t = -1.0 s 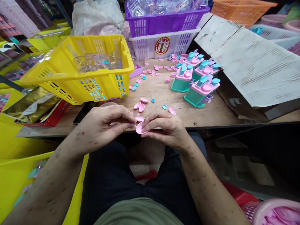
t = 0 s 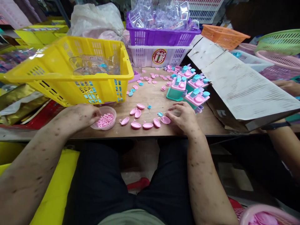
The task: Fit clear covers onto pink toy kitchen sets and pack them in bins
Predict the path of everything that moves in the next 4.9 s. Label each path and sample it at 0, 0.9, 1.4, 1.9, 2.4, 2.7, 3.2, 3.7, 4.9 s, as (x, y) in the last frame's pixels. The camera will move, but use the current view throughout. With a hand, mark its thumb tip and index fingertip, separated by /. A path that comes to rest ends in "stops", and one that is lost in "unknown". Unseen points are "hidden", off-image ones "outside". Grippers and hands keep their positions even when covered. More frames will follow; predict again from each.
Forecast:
pink oval toy shell: (138, 114) (138, 128) (138, 137) (139, 140) (139, 143) (140, 142) (148, 118) hidden (146, 115)
pink oval toy shell: (134, 111) (134, 111) (134, 111) (134, 111) (134, 111) (134, 111) (134, 111) (133, 112) (136, 142)
left hand: (104, 117)/(100, 118) (104, 118)/(104, 118) (126, 131)/(126, 128) (132, 134)/(130, 132) (132, 138)/(130, 139) (133, 136)/(131, 138) (112, 115)/(113, 110) (103, 119)/(104, 122) (123, 138)/(125, 131)
right hand: (166, 111)/(169, 110) (137, 131)/(136, 131) (133, 146)/(133, 143) (135, 149)/(137, 148) (136, 151)/(138, 149) (136, 151)/(139, 147) (144, 121)/(145, 121) (134, 114)/(130, 113) (130, 162)/(137, 150)

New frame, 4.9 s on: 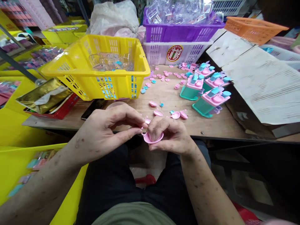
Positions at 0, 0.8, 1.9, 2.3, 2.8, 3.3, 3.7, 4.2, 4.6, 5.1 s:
pink oval toy shell: (153, 137) (151, 135) (148, 114) (147, 110) stops
pink oval toy shell: (153, 104) (153, 104) (149, 105) (160, 100) (154, 123) (154, 125) (155, 125) (158, 129) (159, 132) (160, 134)
left hand: (142, 131)/(144, 124) (145, 133)/(146, 131) (118, 113)/(114, 117) (118, 112)/(121, 113) (117, 111)/(120, 111) (120, 115)/(121, 117) (127, 109)/(129, 108) (153, 124)/(150, 121) (157, 130)/(152, 126) (158, 132)/(153, 132)
right hand: (148, 154)/(154, 144) (150, 149)/(158, 143) (156, 107)/(150, 100) (160, 103)/(158, 100) (153, 127)/(154, 128) (152, 128)/(154, 129) (153, 128)/(154, 129) (153, 135)/(156, 133) (154, 138)/(155, 137) (155, 141)/(156, 140)

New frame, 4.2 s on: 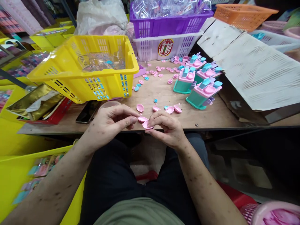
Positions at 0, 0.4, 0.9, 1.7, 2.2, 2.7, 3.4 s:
pink oval toy shell: (148, 125) (149, 128) (150, 129) (151, 131) (152, 131) (152, 132) (160, 129)
left hand: (142, 120)/(140, 118) (145, 125)/(142, 122) (147, 128)/(144, 128) (152, 129)/(146, 128) (150, 129)/(146, 132) (150, 128)/(145, 131) (155, 130)/(152, 133)
right hand: (144, 131)/(147, 129) (146, 134)/(147, 133) (147, 137)/(147, 136) (147, 140)/(148, 138) (149, 140)/(149, 138) (150, 140)/(151, 138) (153, 138)/(156, 136)

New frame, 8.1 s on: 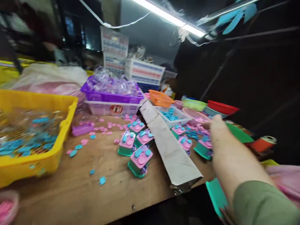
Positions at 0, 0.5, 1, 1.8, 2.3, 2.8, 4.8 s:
pink and teal toy kitchen set: hidden hidden hidden (133, 181) (133, 181) (118, 164) hidden

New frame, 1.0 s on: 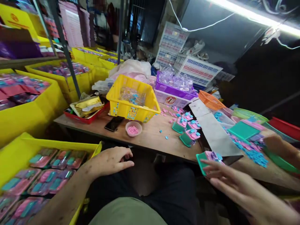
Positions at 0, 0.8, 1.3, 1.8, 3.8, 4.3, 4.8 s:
pink and teal toy kitchen set: hidden (182, 146) (182, 146) (180, 131) hidden (154, 141) (155, 139)
clear plastic cover: hidden hidden hidden hidden (173, 77) (173, 103) (169, 120)

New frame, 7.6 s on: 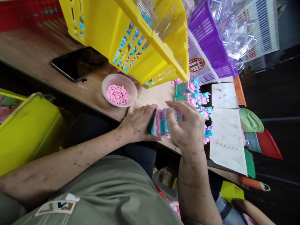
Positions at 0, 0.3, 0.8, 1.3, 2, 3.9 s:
pink and teal toy kitchen set: (159, 122) (159, 122) (158, 122) (156, 120) (159, 122) (135, 104)
clear plastic cover: (171, 121) (171, 120) (169, 118) (167, 116) (167, 122) (139, 93)
left hand: (159, 138)/(161, 109) (158, 139)/(160, 109) (158, 138)/(160, 108) (158, 137)/(160, 107) (156, 138)/(158, 109) (131, 108)/(118, 66)
right hand: (170, 108)/(164, 105) (169, 106)/(163, 104) (165, 106)/(161, 103) (164, 106)/(159, 103) (170, 109)/(164, 106) (184, 138)/(199, 127)

